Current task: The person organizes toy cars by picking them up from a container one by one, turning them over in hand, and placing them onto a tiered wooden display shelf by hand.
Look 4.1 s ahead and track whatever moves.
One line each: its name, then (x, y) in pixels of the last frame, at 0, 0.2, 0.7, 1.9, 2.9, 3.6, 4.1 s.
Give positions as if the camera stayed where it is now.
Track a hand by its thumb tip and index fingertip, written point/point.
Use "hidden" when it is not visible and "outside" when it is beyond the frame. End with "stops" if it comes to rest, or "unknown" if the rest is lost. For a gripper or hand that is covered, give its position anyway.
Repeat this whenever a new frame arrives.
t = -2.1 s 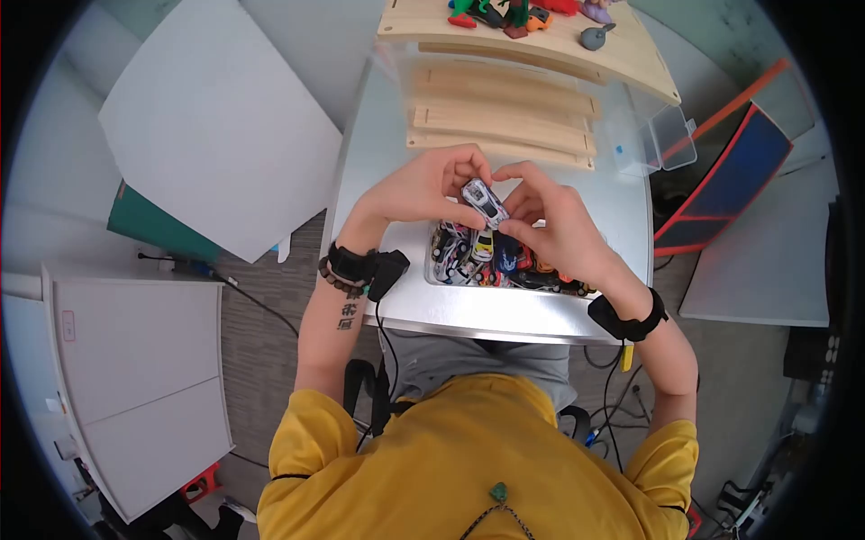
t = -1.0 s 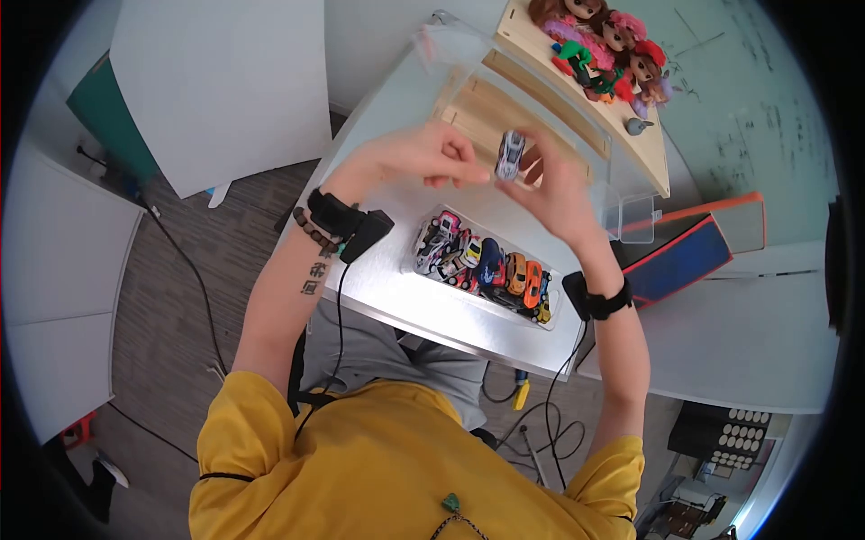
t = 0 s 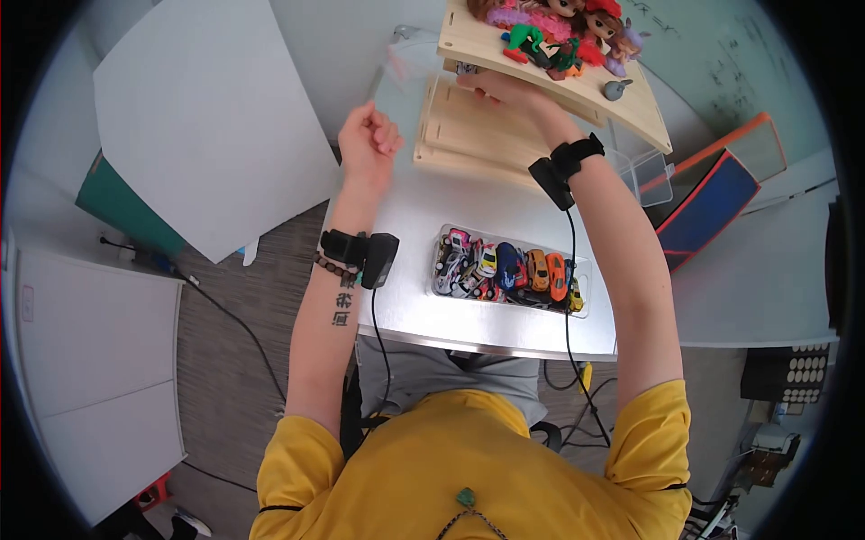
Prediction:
left hand: (371, 101)/(372, 123) (370, 101)/(373, 123) (371, 104)/(375, 124) (375, 105)/(377, 127) (379, 106)/(379, 127) (378, 116)/(365, 142) (368, 113)/(361, 144)
right hand: (455, 81)/(476, 94) (458, 76)/(474, 88) (458, 75)/(473, 84) (462, 75)/(474, 86) (463, 89)/(477, 101) (509, 292)/(509, 282) (472, 284)/(462, 279)

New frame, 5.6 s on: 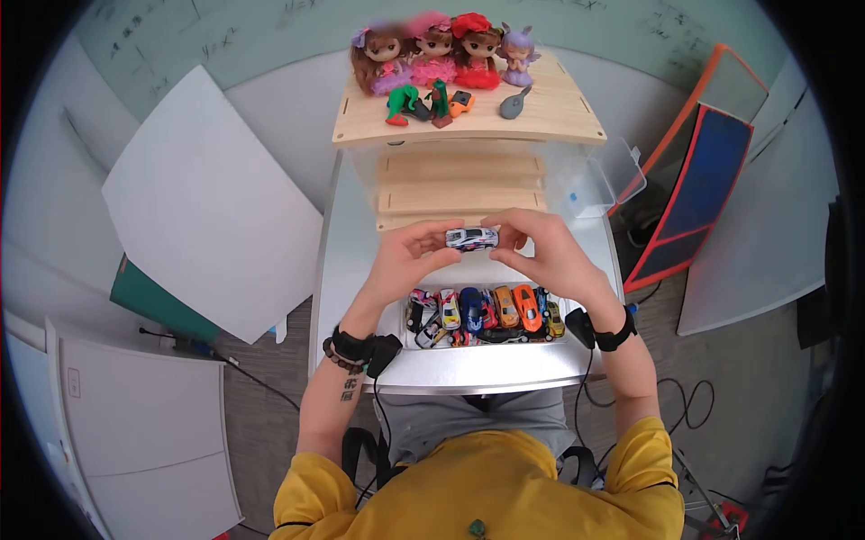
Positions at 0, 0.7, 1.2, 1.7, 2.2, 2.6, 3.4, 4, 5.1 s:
white toy race car with dark markings: (472, 239) (493, 214) (493, 229) (496, 232) (490, 235) (495, 237) (498, 229) (498, 229) (511, 245)
left hand: (457, 257)/(461, 222) (474, 227)/(484, 197) (477, 254)/(482, 225) (482, 259)/(486, 222) (479, 261)/(494, 238) (485, 262)/(487, 230) (484, 270)/(486, 226) (487, 262)/(485, 200) (510, 297)/(524, 225)
right hand: (498, 257)/(489, 228) (521, 241)/(519, 210) (520, 252)/(521, 229) (516, 258)/(524, 232) (509, 265)/(505, 234) (516, 257)/(519, 237) (526, 250)/(525, 235) (520, 254)/(529, 217) (518, 284)/(497, 227)

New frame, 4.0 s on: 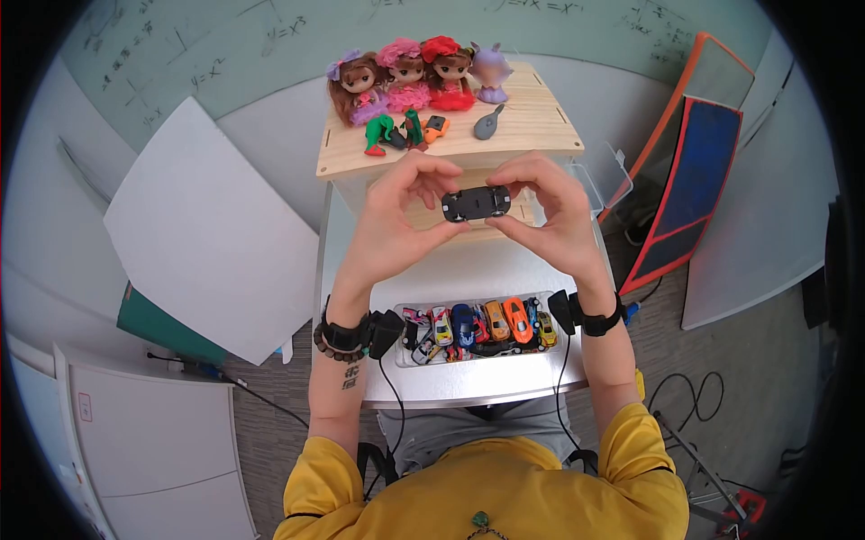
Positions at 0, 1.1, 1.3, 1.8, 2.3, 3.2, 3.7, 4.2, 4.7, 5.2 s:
white toy race car with dark markings: (476, 204) (488, 216) (487, 215) (466, 197) (468, 198) (472, 205) (460, 211) (408, 187) hidden hidden
left hand: (466, 230)/(457, 171) (487, 253)/(486, 181) (488, 257)/(487, 177) (468, 229)/(462, 162) (471, 234)/(463, 162) (451, 209)/(458, 169) (451, 243)/(442, 175) (322, 165)/(317, 165) (296, 165)/(292, 167) (320, 167)/(314, 171)
right hand: (495, 219)/(495, 180) (493, 240)/(470, 194) (495, 238)/(466, 193) (478, 238)/(469, 158) (479, 233)/(471, 161) (485, 241)/(473, 167) (472, 240)/(458, 172) (413, 202)/(417, 170) (400, 151)/(397, 144) (403, 153)/(402, 153)

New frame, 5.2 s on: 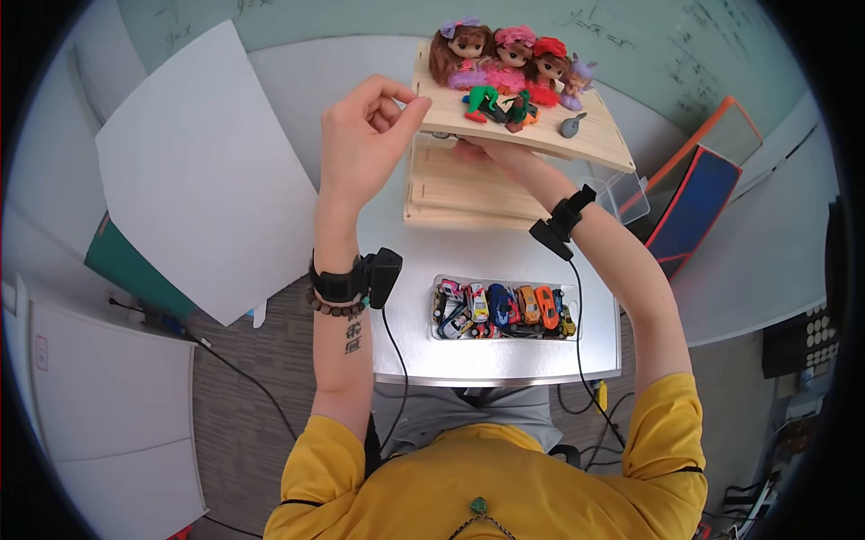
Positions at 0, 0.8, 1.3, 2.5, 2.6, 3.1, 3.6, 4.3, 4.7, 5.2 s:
dark blue toy car: (497, 304) (497, 304) (497, 304) (497, 304) (497, 304) (497, 304) (501, 300) (528, 250) (515, 218) (514, 214)
left hand: (424, 103)/(412, 106) (430, 117)/(418, 119) (432, 123)/(423, 125) (474, 209)/(458, 218) (473, 209)/(457, 218) (468, 201)/(454, 211) (472, 201)/(457, 210) (490, 219)/(487, 214) (503, 239)/(502, 199) (497, 237)/(493, 200)
right hand: (465, 124)/(461, 126) (463, 132)/(462, 141) (469, 138)/(466, 143) (498, 316)/(492, 292) (494, 317)/(488, 292) (499, 293)/(487, 278) (517, 319)/(509, 286) (531, 255)/(529, 247) (526, 226)/(519, 208) (534, 234)/(537, 207)

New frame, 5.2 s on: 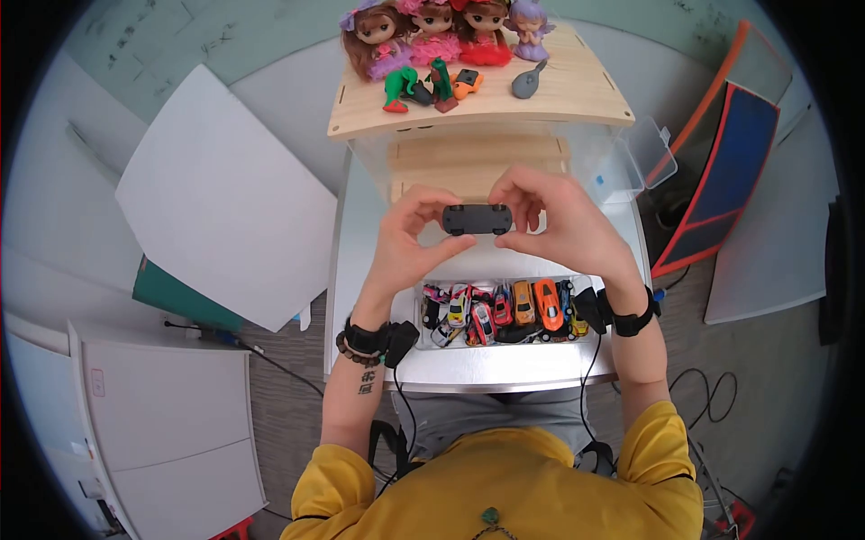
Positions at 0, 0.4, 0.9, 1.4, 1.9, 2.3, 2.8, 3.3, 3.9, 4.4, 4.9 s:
dark blue toy car: (477, 219) (477, 213) (471, 211) (473, 215) (464, 216) (464, 215) (465, 218) (465, 215) (471, 206) (469, 197) (468, 194)
left hand: (468, 244)/(454, 202) (467, 230)/(462, 197) (455, 224)/(456, 199) (460, 228)/(464, 202) (464, 227)/(469, 199) (469, 225)/(462, 198) (464, 228)/(470, 204) (460, 225)/(467, 194) (460, 229)/(459, 164) (471, 222)/(445, 147) (468, 222)/(459, 158)
right hand: (505, 241)/(503, 207) (504, 229)/(500, 199) (499, 230)/(499, 203) (494, 232)/(489, 201) (489, 234)/(483, 198) (495, 224)/(494, 203) (489, 233)/(483, 193) (482, 239)/(484, 202) (486, 239)/(478, 169) (493, 225)/(480, 175) (495, 229)/(466, 157)

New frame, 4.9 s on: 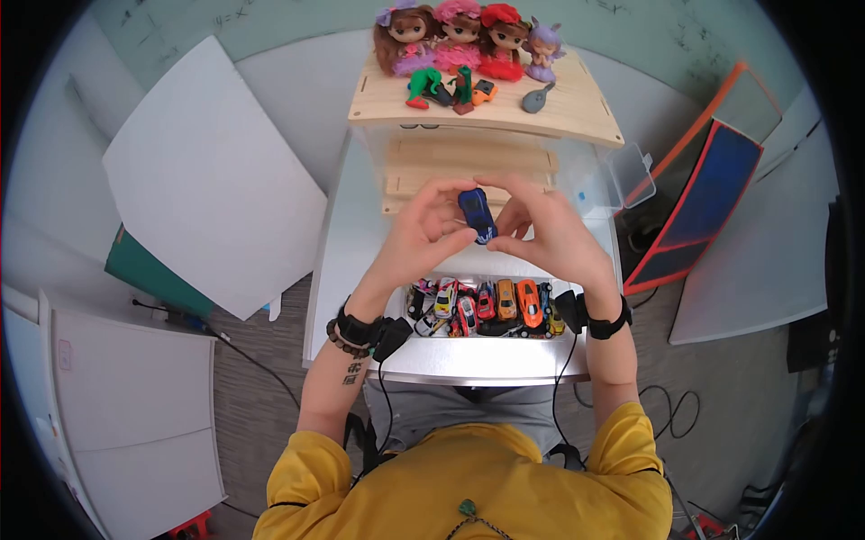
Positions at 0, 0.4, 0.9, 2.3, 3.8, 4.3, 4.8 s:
dark blue toy car: (477, 215) (461, 220) (454, 175) (445, 136) (451, 133) hidden hidden
left hand: (473, 238)/(472, 181) (460, 233)/(453, 186) (412, 184)/(416, 192) (359, 184)/(365, 209) (368, 186)/(359, 215) (371, 186)/(363, 209) (375, 186)/(366, 209)
right hand: (497, 247)/(481, 183) (479, 251)/(455, 190) (465, 199)/(459, 150) (445, 143)/(460, 118) (540, 313)/(540, 315) (515, 338)/(504, 330) (509, 336)/(506, 324)

